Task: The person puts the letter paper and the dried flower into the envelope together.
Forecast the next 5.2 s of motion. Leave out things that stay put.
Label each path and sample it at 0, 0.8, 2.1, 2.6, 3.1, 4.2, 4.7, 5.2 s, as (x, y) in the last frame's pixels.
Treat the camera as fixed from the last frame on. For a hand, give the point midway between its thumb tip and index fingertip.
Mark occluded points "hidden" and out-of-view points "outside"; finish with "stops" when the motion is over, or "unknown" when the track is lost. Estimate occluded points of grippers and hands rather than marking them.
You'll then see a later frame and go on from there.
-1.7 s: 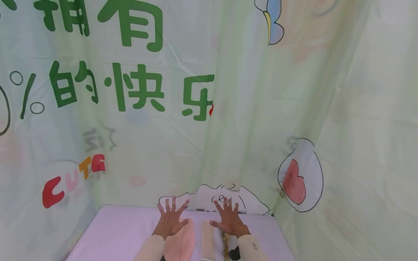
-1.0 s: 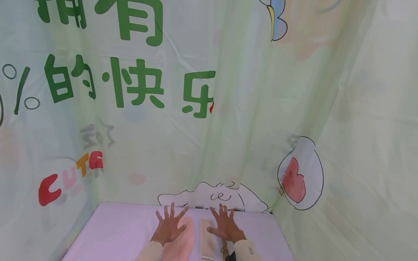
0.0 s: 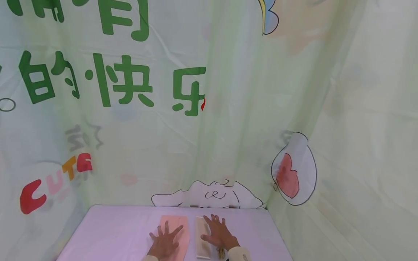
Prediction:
folded cream letter paper: (202, 238) (202, 238) (202, 238) (202, 238) (201, 237) (191, 229) (184, 235) (182, 237)
right hand: (212, 225) (213, 228) (216, 243) (216, 244) (218, 243) (207, 231) (201, 239) (198, 240)

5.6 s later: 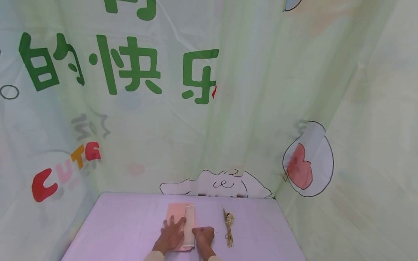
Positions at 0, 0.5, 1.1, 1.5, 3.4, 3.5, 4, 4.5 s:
right hand: (205, 231) (202, 230) (200, 230) (198, 229) (199, 227) (201, 224) (228, 210) (239, 217)

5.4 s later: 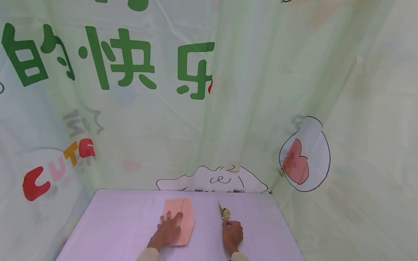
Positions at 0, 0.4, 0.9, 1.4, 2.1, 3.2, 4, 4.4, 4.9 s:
small dried flower bouquet: (227, 220) (227, 220) (220, 215) (208, 213) (192, 217) (185, 219) (184, 219) stops
right hand: (236, 223) (236, 222) (229, 216) (216, 214) (201, 218) (195, 219) (193, 219) stops

